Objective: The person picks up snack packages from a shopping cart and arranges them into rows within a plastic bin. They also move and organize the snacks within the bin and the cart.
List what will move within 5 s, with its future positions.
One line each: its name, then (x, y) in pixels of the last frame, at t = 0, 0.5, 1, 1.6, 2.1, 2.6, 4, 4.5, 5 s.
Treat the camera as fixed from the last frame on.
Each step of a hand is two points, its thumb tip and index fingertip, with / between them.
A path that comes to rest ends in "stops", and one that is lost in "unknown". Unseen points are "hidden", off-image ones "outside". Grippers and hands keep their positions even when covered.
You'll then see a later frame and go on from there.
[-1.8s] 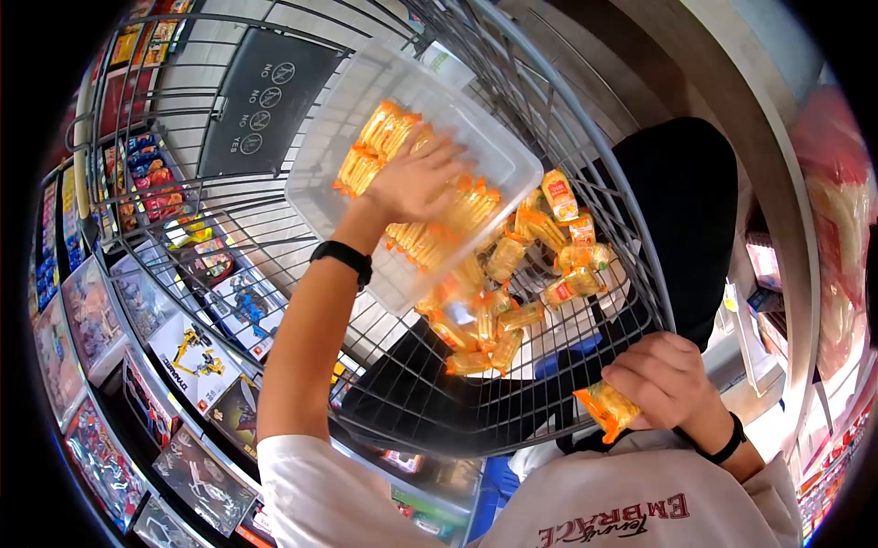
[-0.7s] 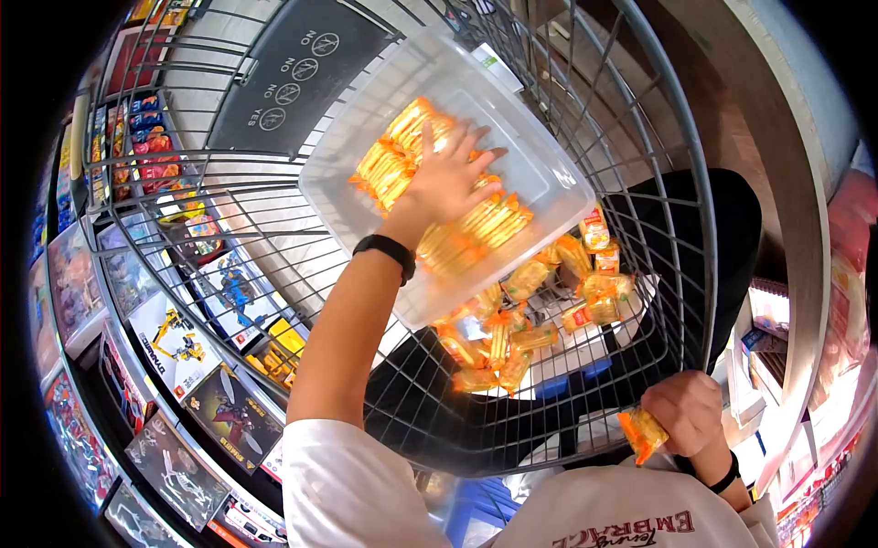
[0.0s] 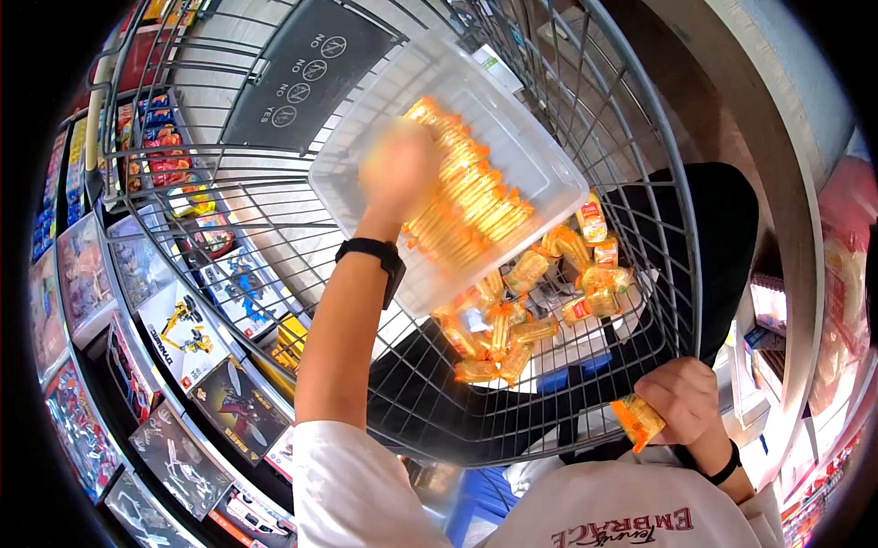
left hand: (442, 147)/(433, 133) (429, 134)/(424, 131) (464, 130)/(454, 119) (440, 139)/(443, 117) (443, 139)/(438, 124) (435, 132)/(450, 127) (523, 247)/(537, 234) (591, 246)/(577, 217) (601, 254)/(571, 197)

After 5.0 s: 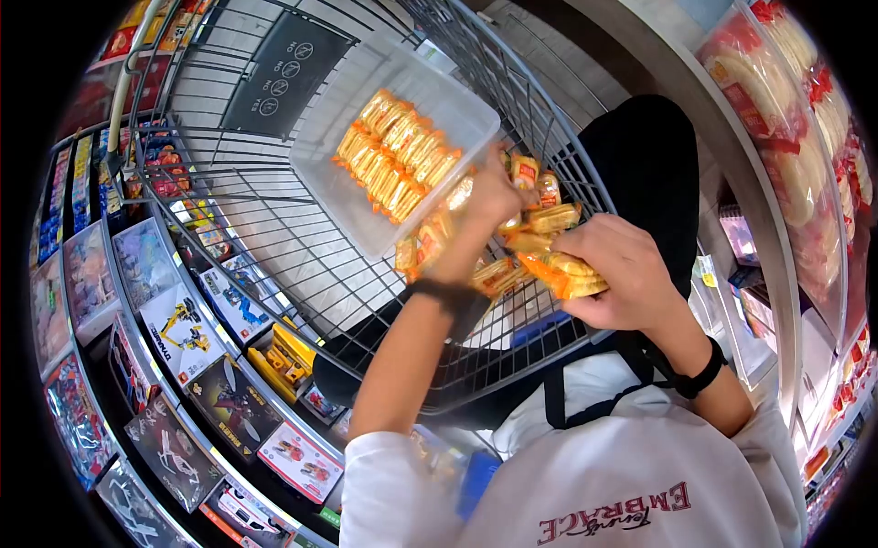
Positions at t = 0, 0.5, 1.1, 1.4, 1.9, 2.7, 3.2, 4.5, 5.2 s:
orange-wrapped rice cracker packs: (564, 274) (555, 274) (518, 282) (535, 280) (480, 325) (409, 341) (402, 357) stops
small bunch of orange snack packs: (497, 192) (479, 292) (480, 295) (484, 305) (454, 333) (406, 362) (405, 376) stops
handful of orange snack packs: hidden hidden hidden hidden hidden (519, 253) (531, 222) (529, 252) (500, 280)
left hand: (536, 186)/(503, 143) (536, 320)/(440, 246) (481, 326)/(436, 263) (475, 316)/(421, 267) (432, 326)/(413, 282) (350, 362)/(383, 306) (351, 368)/(381, 317) stops
right hand: (562, 291)/(558, 245) (570, 251)/(531, 228) (509, 284)/(491, 240) (528, 285)/(503, 238) (480, 318)/(458, 288) (523, 232)/(524, 214) (524, 206)/(532, 215) (538, 255)/(537, 242) (504, 300)/(488, 283)

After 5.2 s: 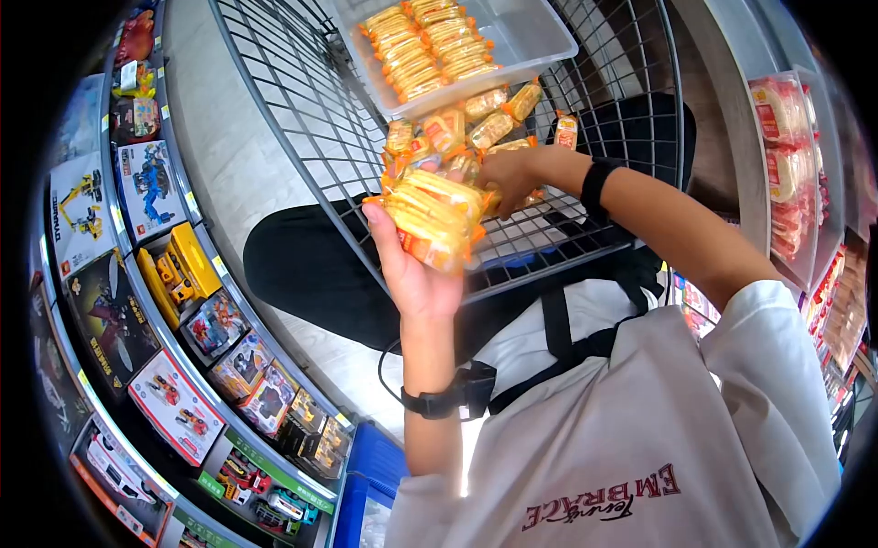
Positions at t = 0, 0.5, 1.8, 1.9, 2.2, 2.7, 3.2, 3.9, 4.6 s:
orange-wrapped rice cracker packs: (440, 201) (440, 202) (425, 199) (441, 200) (446, 209) (455, 216) (436, 235) (456, 235) (440, 230)
small bunch of orange snack packs: (429, 230) (430, 231) (414, 234) (431, 236) (434, 247) (440, 252) (415, 271) (435, 267) (421, 264)
handful of orange snack packs: (505, 192) (505, 188) (507, 123) (495, 140) (493, 154) (526, 152) (613, 126) (577, 109) (566, 131)
left hand: (355, 205)/(409, 158) (360, 203)/(410, 156) (352, 212)/(401, 154) (382, 209)/(422, 152) (389, 224)/(420, 155) (388, 218)/(437, 120) (339, 249)/(414, 126) (359, 230)/(445, 121) (355, 238)/(420, 121)
right hand: (505, 213)/(486, 194) (535, 193)/(503, 181) (533, 180)/(520, 120) (525, 195)/(520, 136) (515, 206)/(512, 156) (534, 190)/(527, 104) (597, 127)/(543, 101) (547, 104)/(553, 51) (571, 122)/(535, 79)

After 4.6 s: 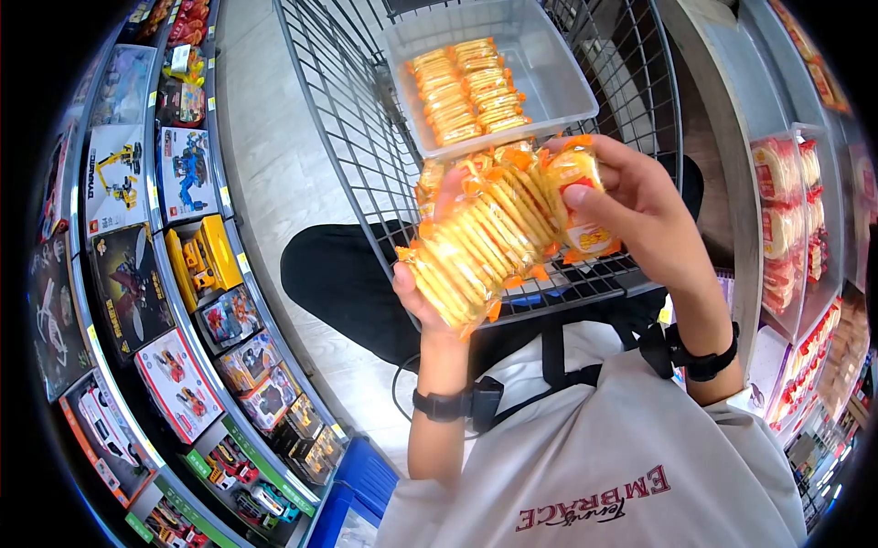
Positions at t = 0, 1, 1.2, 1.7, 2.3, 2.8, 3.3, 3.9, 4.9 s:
orange-wrapped rice cracker packs: (460, 264) (443, 261) (444, 264) (457, 263) (442, 246) (420, 239) (387, 227) stops
small bunch of orange snack packs: (442, 289) (426, 287) (429, 288) (445, 289) (432, 269) hidden hidden hidden hidden
handful of orange snack packs: (562, 199) (515, 177) (513, 185) (505, 194) (505, 171) (513, 36) (504, 40) (508, 45) (507, 53)
left hand: (396, 261)/(454, 173) (369, 255)/(435, 170) (371, 257)/(442, 169) (415, 258)/(453, 170) (391, 229)/(430, 178) (448, 278)/(432, 194) (406, 257)/(407, 184) stops
right hand: (567, 192)/(547, 151) (531, 171)/(532, 138) (501, 231)/(517, 144) (513, 234)/(511, 146) (515, 203)/(513, 125) (537, 55)/(505, 6) (519, 49)/(495, 21) (522, 56)/(497, 29) (522, 54)/(507, 31)

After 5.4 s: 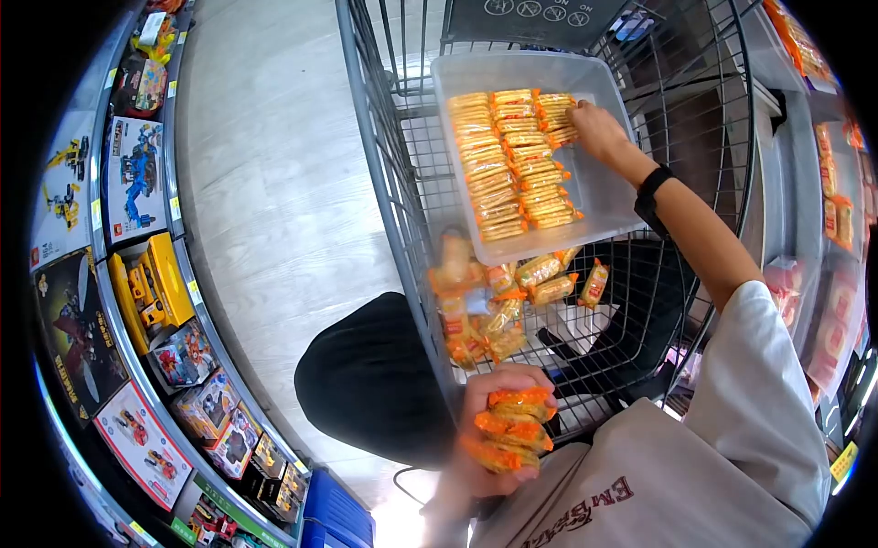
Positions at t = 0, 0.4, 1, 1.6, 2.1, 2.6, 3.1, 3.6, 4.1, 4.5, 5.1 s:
orange-wrapped rice cracker packs: (510, 429) (511, 427) (518, 423) (515, 426) (516, 430) (513, 443) (506, 450) (481, 472) (493, 473) (492, 470) (498, 467)
handful of orange snack packs: hidden hidden hidden hidden hidden (575, 259) (581, 253) (539, 288) (494, 262) stops
left hand: (544, 470)/(524, 378) (544, 467)/(523, 375) (551, 463)/(527, 373) (543, 462)/(524, 370) (532, 467)/(494, 342) (520, 478)/(508, 354) (503, 479)/(512, 362) (413, 498)/(476, 401) (444, 512)/(481, 407) (445, 507)/(480, 404) (454, 503)/(487, 401)
right hand: (579, 124)/(574, 114) (572, 129)/(573, 117) (560, 126)/(560, 113) (547, 106)/(548, 103) (559, 183)/(559, 183) (594, 263)/(589, 255) (593, 282)/(587, 279) (533, 311)/(535, 299) (483, 269)/(508, 246) (490, 267)/(501, 258) (485, 271)/(493, 245)

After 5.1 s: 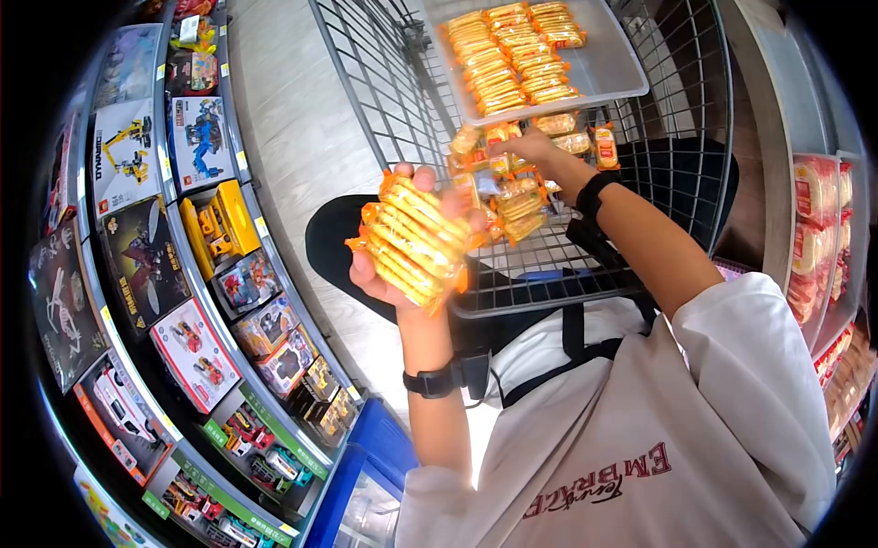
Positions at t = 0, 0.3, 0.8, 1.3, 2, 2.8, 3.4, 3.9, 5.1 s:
orange-wrapped rice cracker packs: (412, 241) (419, 237) (410, 242) (431, 229) (487, 198) (461, 194) (485, 199) (476, 205) (496, 178)
handful of orange snack packs: (502, 138) (496, 142) (477, 177) (496, 164) (613, 191) (613, 178) (620, 192) (626, 217) (604, 204)
left hand: (351, 259)/(398, 167) (355, 256)/(402, 166) (349, 263)/(389, 171) (377, 224)/(424, 148) (497, 163)/(483, 152) (462, 173)/(431, 164) (524, 248)/(425, 177) (544, 232)/(432, 158) (521, 161)/(502, 147)
right hand: (487, 146)/(504, 133) (478, 149)/(511, 134) (463, 185)/(455, 182) (496, 193)/(469, 169) (623, 203)/(567, 156) (633, 156)/(572, 136) (649, 164)/(585, 141) (656, 183)/(578, 163) (612, 193)/(577, 174)

